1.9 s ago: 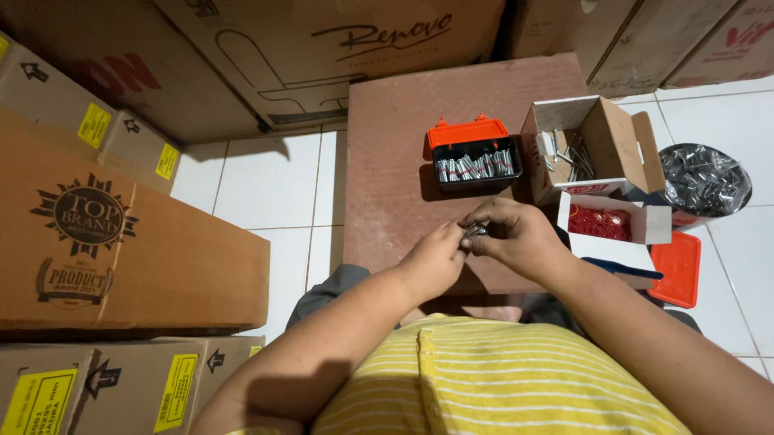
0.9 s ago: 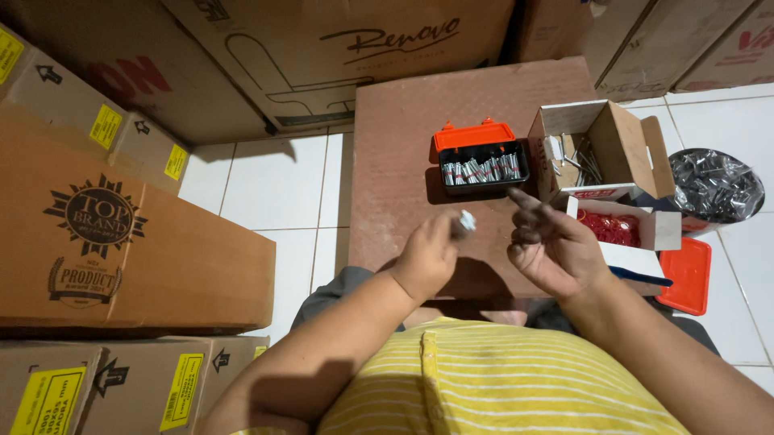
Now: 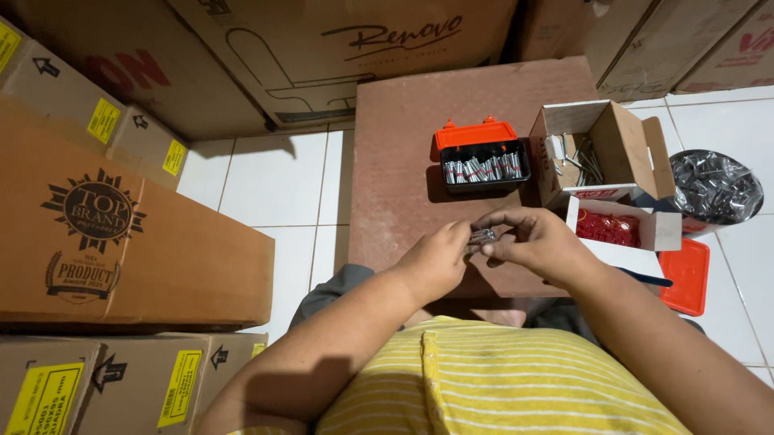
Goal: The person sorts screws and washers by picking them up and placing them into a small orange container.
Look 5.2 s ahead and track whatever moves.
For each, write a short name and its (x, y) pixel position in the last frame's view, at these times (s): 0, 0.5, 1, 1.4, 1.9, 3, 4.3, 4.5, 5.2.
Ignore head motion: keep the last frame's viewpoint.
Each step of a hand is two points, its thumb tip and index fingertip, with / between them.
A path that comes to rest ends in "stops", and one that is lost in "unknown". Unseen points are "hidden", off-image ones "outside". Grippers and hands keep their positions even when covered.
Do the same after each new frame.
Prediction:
bundle of silver nails: (481, 237) (480, 233) (450, 217) (447, 206) (476, 228) (477, 225) (447, 200) (451, 202) (488, 232)
left hand: (458, 251)/(464, 242) (472, 248)/(470, 242) (457, 229)/(459, 232) (460, 213)/(457, 216) (455, 243)/(459, 233) (474, 234)/(484, 235) (454, 206)/(462, 214) (456, 211)/(465, 222) (465, 250)/(472, 242)
right hand: (482, 252)/(480, 226) (476, 244)/(473, 228) (491, 236)/(497, 245) (538, 212)/(536, 223) (482, 238)/(480, 208) (476, 250)/(470, 208) (483, 244)/(499, 247) (540, 201)/(527, 204) (475, 246)/(476, 220)

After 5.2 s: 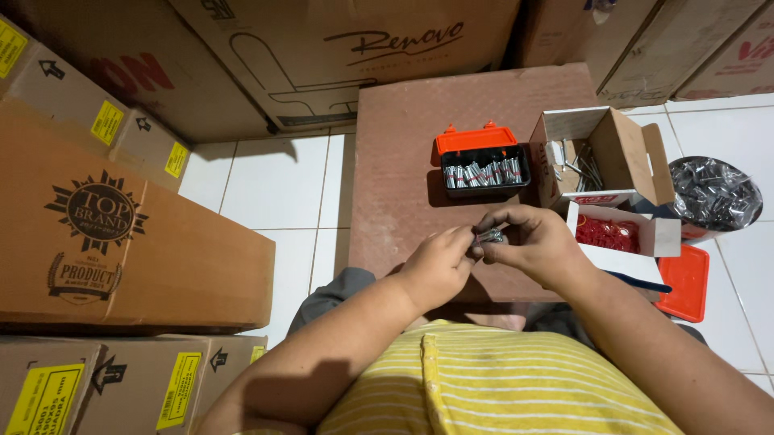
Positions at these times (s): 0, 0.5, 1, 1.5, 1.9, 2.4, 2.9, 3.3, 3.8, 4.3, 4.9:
bundle of silver nails: (489, 238) (455, 212) (454, 208) (482, 235) (485, 246) (460, 214) (461, 216) (481, 238) stops
red rubber band: hidden hidden hidden hidden hidden hidden (481, 222) (498, 224) (485, 231) (477, 241) hidden
left hand: (466, 255)/(472, 248) (459, 220)/(463, 229) (457, 216)/(463, 225) (460, 248)/(464, 243) (476, 259)/(490, 256) (464, 223)/(474, 229) (463, 221)/(469, 230) (455, 244)/(471, 230) (456, 253)/(456, 249) (459, 254)/(459, 254) (473, 252)/(472, 246)
right hand: (476, 252)/(477, 225) (489, 243)/(492, 253) (525, 210)/(514, 213) (490, 254)/(484, 224) (481, 258)/(473, 237) (488, 255)/(479, 250) (526, 217)/(521, 229) (500, 240)/(487, 208) (482, 255)/(482, 228) (471, 253)/(472, 227) (481, 252)/(484, 223)

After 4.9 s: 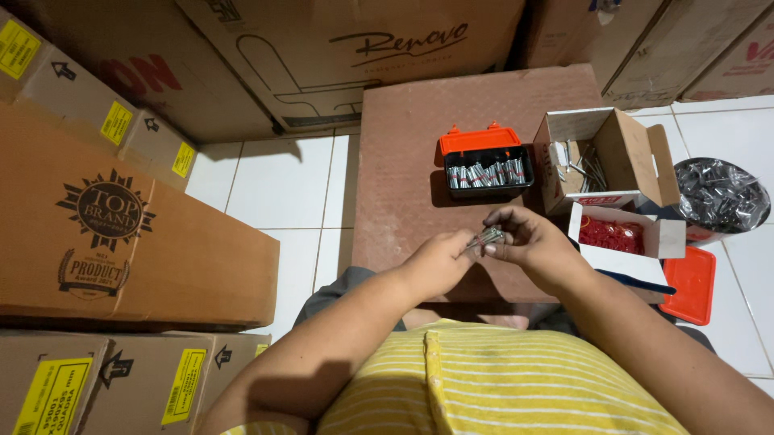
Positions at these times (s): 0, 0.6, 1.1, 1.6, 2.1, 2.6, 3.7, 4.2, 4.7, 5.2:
bundle of silver nails: (485, 238) (481, 249) (479, 261) (508, 166) (497, 169) (498, 171) (513, 172) stops
left hand: (477, 252)/(475, 247) (470, 259)/(477, 254) (455, 264)/(459, 263) (434, 257)/(427, 247) (436, 265)/(418, 250) (430, 269)/(418, 250) (438, 272)/(420, 250) (436, 271)/(421, 249) stops
right hand: (485, 252)/(487, 223) (480, 259)/(480, 236) (487, 270)/(479, 254) (514, 170)/(513, 160) (498, 168)/(504, 169) (495, 165)/(505, 166) (569, 192)/(569, 197) (565, 198)/(569, 203) (572, 203)/(574, 208) (581, 194)/(582, 200)

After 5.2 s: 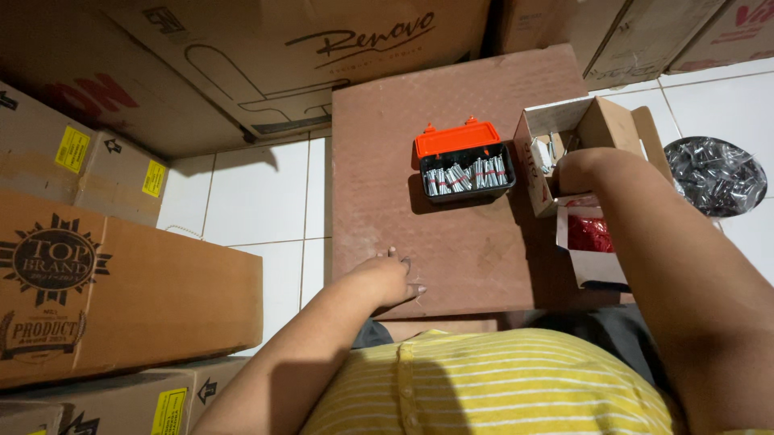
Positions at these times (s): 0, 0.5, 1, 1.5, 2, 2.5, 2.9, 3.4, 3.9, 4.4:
left hand: (418, 287)/(406, 260) (420, 290)/(406, 261) (445, 250)/(444, 244) (450, 242)/(448, 238) (453, 252)/(453, 244) (432, 261)/(434, 240) (430, 263)/(432, 239) (432, 263)/(432, 238) (436, 266)/(435, 239) (441, 265)/(437, 247)
right hand: (574, 189)/(575, 193) (569, 184)/(562, 178) (468, 248)/(464, 238) (464, 246)/(469, 233) (460, 245)/(466, 238) (563, 159)/(565, 156) (558, 157)/(556, 158) (558, 164)/(554, 170) (519, 190)/(516, 181) (470, 248)/(477, 241)

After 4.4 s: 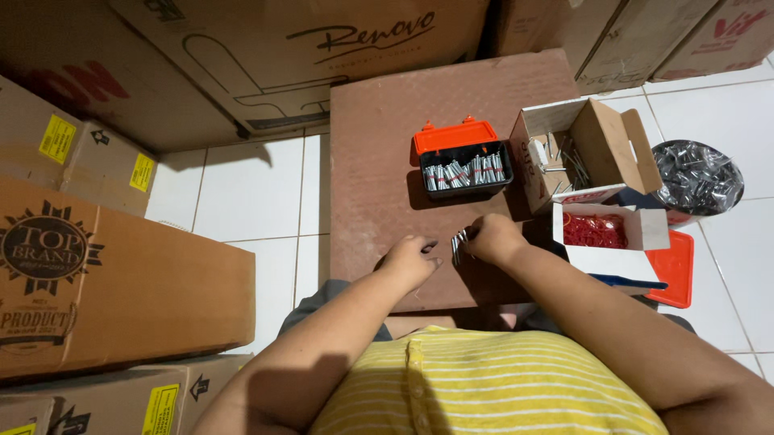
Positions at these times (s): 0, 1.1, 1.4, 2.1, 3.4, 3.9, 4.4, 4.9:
few loose silver nails: hidden hidden hidden hidden (489, 193) (467, 240) (465, 247) (463, 251)
left hand: (438, 261)/(434, 244) (452, 247)/(443, 241) (446, 248)/(440, 242) (441, 250)/(439, 240) (444, 251)/(441, 244) (449, 256)/(446, 250) stops
right hand: (467, 245)/(473, 239) (480, 210)/(485, 200) (548, 162)/(550, 156) (540, 168)/(538, 158) (490, 209)/(493, 198) (467, 249)/(476, 236) (471, 256)/(474, 235) (545, 157)/(547, 148)

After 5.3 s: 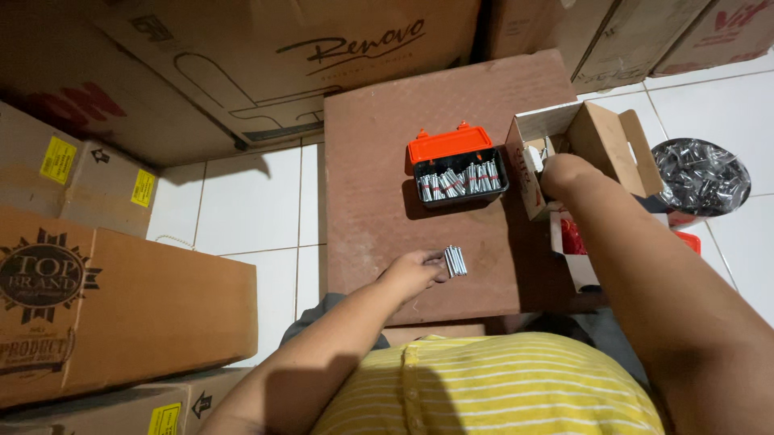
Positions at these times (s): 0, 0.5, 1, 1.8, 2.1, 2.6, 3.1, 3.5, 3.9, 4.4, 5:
few loose silver nails: hidden hidden hidden hidden (550, 151) (501, 197) (465, 252) (466, 258) stops
left hand: (446, 264)/(441, 252) (445, 265)/(440, 252) (445, 264)/(439, 251) (446, 266)/(441, 252) (446, 266)/(441, 252) (447, 267)/(443, 254) (444, 262)/(439, 250) (445, 263)/(441, 249) (448, 263)/(444, 250) (425, 260)/(427, 247) (425, 259)/(420, 244)
right hand: (556, 187)/(554, 185) (558, 179)/(564, 186) (554, 180)/(561, 186) (553, 177)/(554, 183) (552, 159)/(555, 154) (502, 207)/(499, 197) (472, 267)/(471, 244) (475, 264)/(476, 242) (489, 271)/(480, 255) (551, 160)/(555, 151) (558, 191)/(554, 180)

